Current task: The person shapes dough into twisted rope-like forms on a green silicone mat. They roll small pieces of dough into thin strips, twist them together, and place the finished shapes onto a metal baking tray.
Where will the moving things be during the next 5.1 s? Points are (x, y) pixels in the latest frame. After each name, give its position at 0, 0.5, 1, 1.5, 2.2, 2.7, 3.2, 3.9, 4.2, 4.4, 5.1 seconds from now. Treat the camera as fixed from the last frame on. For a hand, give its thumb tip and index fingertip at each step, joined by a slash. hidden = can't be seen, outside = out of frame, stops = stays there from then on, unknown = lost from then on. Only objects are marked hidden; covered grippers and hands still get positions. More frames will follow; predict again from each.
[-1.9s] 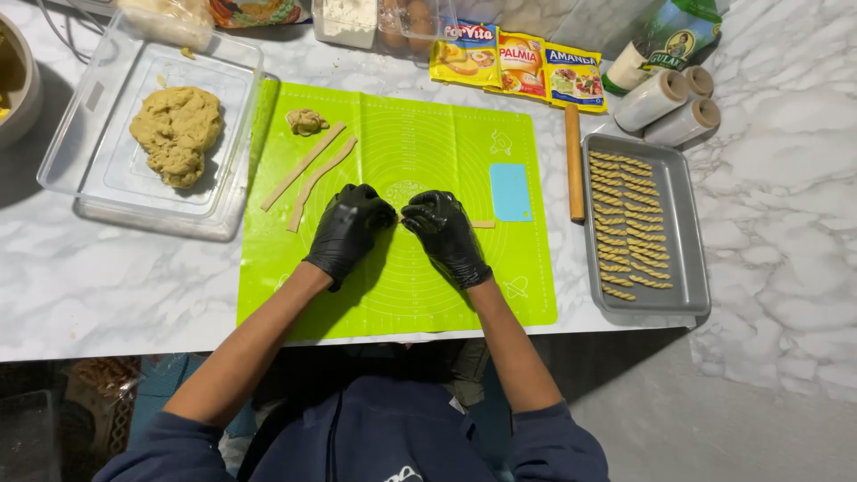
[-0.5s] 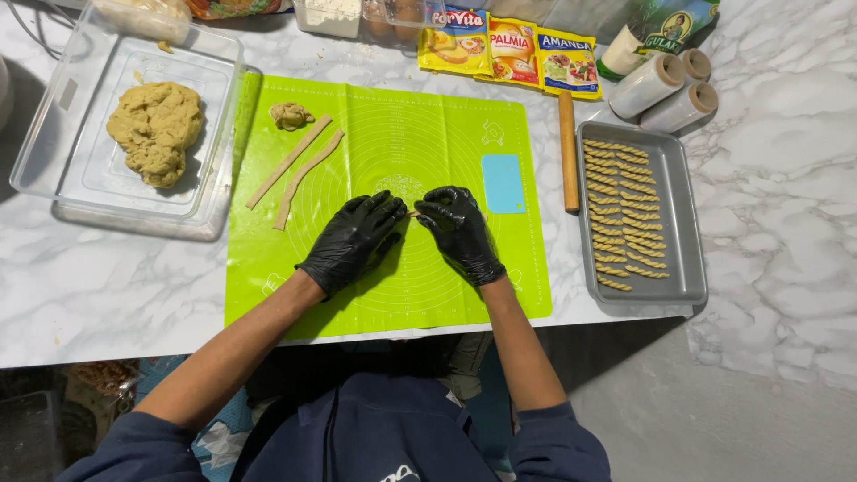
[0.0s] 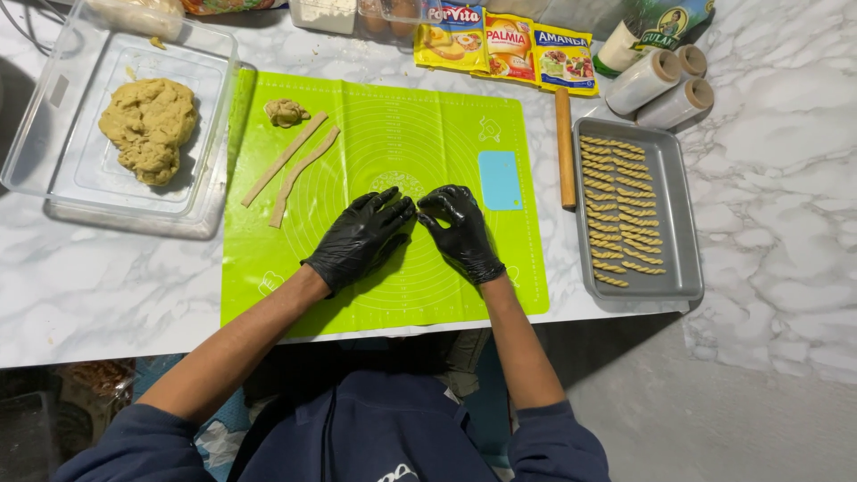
dough strip shaped into a twist: (416, 210) (425, 210) (433, 211) (442, 216) (454, 217) (451, 215) (442, 215) (445, 218) (444, 217) (442, 217) (446, 225)
left hand: (404, 237)/(415, 213) (410, 233)/(423, 211) (422, 235)/(431, 207) (436, 241)/(438, 208) (446, 220)/(441, 217) (452, 221)/(449, 224) (459, 246)/(468, 220) (469, 259)/(482, 218) (468, 274)/(480, 217) (466, 279)/(475, 216) (437, 283)/(442, 220)
right hand: (418, 212)/(420, 206) (431, 215)/(432, 207) (432, 215)/(434, 211) (450, 217)/(457, 202) (468, 220)/(467, 216) (465, 220)/(467, 217) (484, 227)/(481, 215) (494, 234)/(486, 223) (463, 254)/(482, 220) (462, 253)/(485, 219) (436, 255)/(466, 214)

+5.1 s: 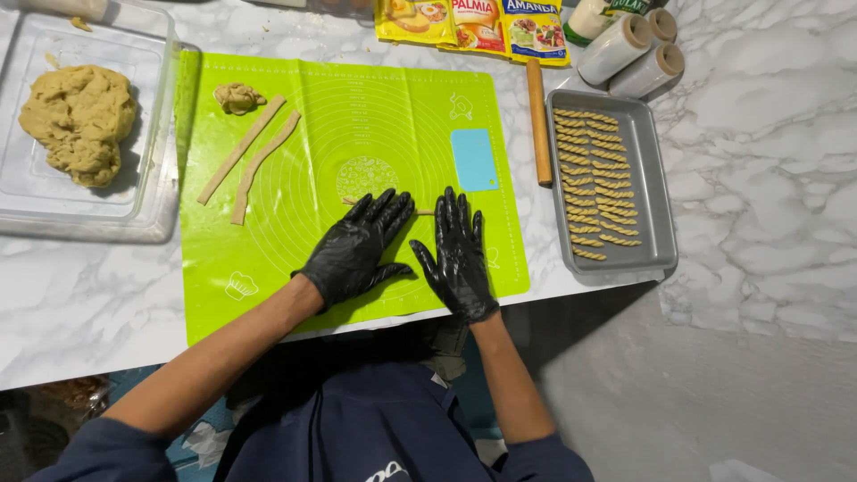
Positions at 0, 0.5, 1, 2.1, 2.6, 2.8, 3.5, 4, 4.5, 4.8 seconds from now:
dough strip shaped into a twist: (419, 212) (403, 249) (401, 262) (405, 213) (385, 242) (377, 242) (415, 188) (417, 192) (397, 204) (401, 199)
left hand: (414, 273)/(415, 207) (384, 327)/(394, 261) (360, 292)/(369, 253) (391, 265)/(399, 218) (378, 296)/(384, 236) (376, 287)/(376, 223) (359, 182)/(366, 170) (366, 195)/(378, 164) (366, 192)/(368, 146) (371, 195)/(374, 147)
right hand: (411, 243)/(439, 199) (399, 304)/(417, 250) (424, 285)/(436, 246) (393, 260)/(415, 216) (364, 281)/(388, 228) (352, 277)/(379, 221) (457, 221)/(461, 213) (428, 246)/(465, 209) (380, 290)/(415, 251) (394, 247)/(440, 213)

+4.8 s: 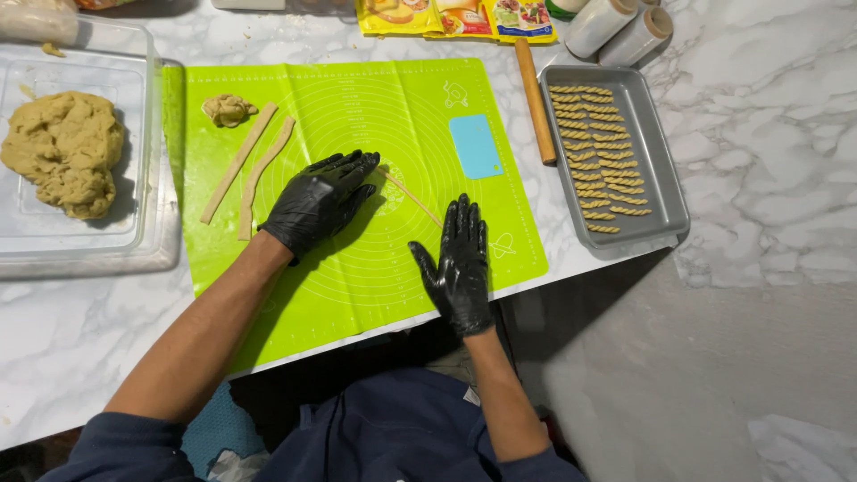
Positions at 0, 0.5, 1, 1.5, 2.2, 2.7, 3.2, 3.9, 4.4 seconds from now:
dough strip shaped into a twist: (410, 194) (398, 209) (402, 212) (403, 213) (403, 213) (418, 193) (409, 202) (406, 214) (399, 214)
left hand: (378, 193)/(375, 143) (419, 236)/(381, 146) (376, 190)/(380, 156) (379, 192)/(384, 157) (369, 189)/(373, 168) (379, 161)/(371, 156) (379, 182)/(369, 180) (387, 201)/(371, 173) (362, 175)/(355, 167)
right hand: (408, 244)/(450, 203) (355, 312)/(401, 264) (440, 264)/(436, 253) (418, 285)/(437, 255) (414, 282)/(433, 257) (467, 226)/(475, 200) (429, 273)/(444, 247) (409, 300)/(424, 275) (442, 295)/(429, 272)

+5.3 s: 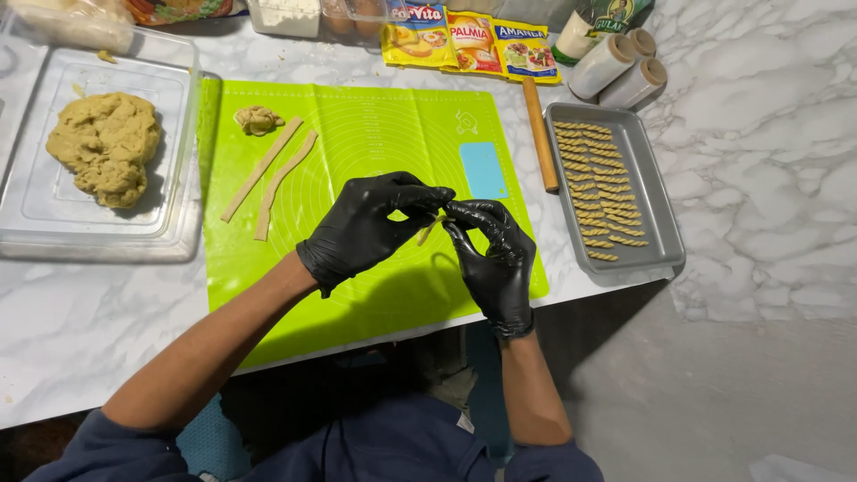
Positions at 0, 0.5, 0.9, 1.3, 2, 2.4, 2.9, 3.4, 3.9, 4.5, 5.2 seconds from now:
dough strip shaped into a twist: (431, 228) (440, 233) (445, 225) (435, 224) (416, 216) (419, 216) (418, 212) (404, 187) (400, 177) (403, 179) (415, 175)
left hand: (435, 218)/(448, 196) (449, 216)/(463, 194) (463, 202)/(473, 186) (432, 199)/(437, 183) (387, 217)/(396, 207) (386, 222)/(397, 202) (378, 238)/(382, 220) (387, 218)/(378, 198) (378, 186)/(369, 188) (377, 193)/(378, 184) (383, 207)/(387, 180)
right hand: (447, 220)/(448, 208) (460, 215)/(462, 208) (421, 243)/(456, 205) (432, 260)/(437, 236) (436, 210)/(443, 206) (439, 222)/(441, 211) (442, 224)/(440, 206) (425, 191)/(419, 157) (415, 170)/(415, 156) (429, 173)/(422, 158) (428, 168)/(436, 170)

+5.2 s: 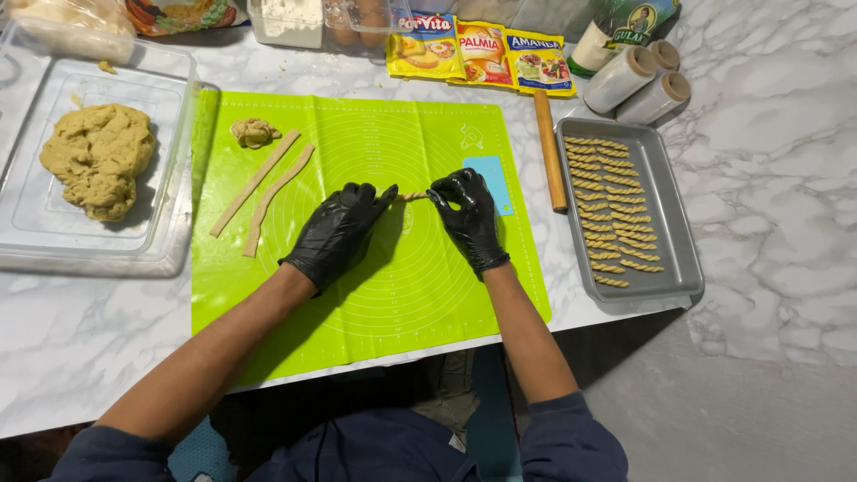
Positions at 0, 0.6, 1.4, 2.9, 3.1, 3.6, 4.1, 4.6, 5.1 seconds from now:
dough strip shaped into a twist: (412, 195) (428, 203) (406, 197) hidden (392, 201) (397, 198) (440, 214) (662, 276) (652, 281)
blue plastic dough scraper: (489, 185) (489, 185) (460, 186) (377, 187) (454, 192) (473, 199) stops
left hand: (379, 227)/(384, 199) (403, 223)/(426, 195) (389, 209)/(406, 169) (357, 200)/(356, 188) (349, 204)/(348, 189) (368, 206)/(363, 190) (411, 206)/(409, 209) (646, 277)/(634, 275) (630, 288)/(624, 270)
right hand: (427, 189)/(434, 191) (443, 212)/(432, 191) (442, 189)/(481, 172) (357, 208)/(373, 176) (436, 192)/(470, 165) (422, 202)/(426, 193) (474, 214)/(475, 214) (681, 281)/(685, 279) (677, 285)/(676, 281)

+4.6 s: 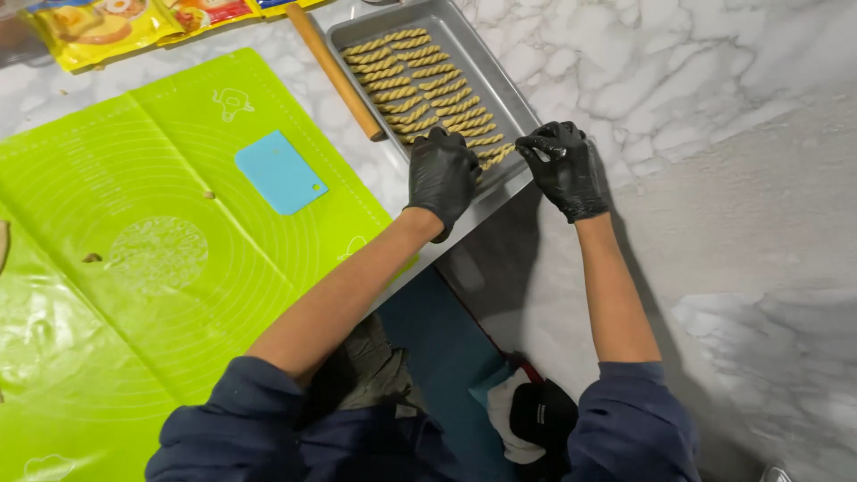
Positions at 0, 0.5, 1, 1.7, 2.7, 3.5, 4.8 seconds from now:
left hand: (482, 166)/(469, 170) (486, 178)/(473, 163) (462, 183)/(464, 166) (110, 284)/(84, 247) (85, 277)/(67, 242) outside outside
right hand: (519, 151)/(522, 147) (522, 154)/(521, 150) (524, 140)/(522, 135) (230, 201)/(236, 175) (175, 231)/(160, 233) outside outside

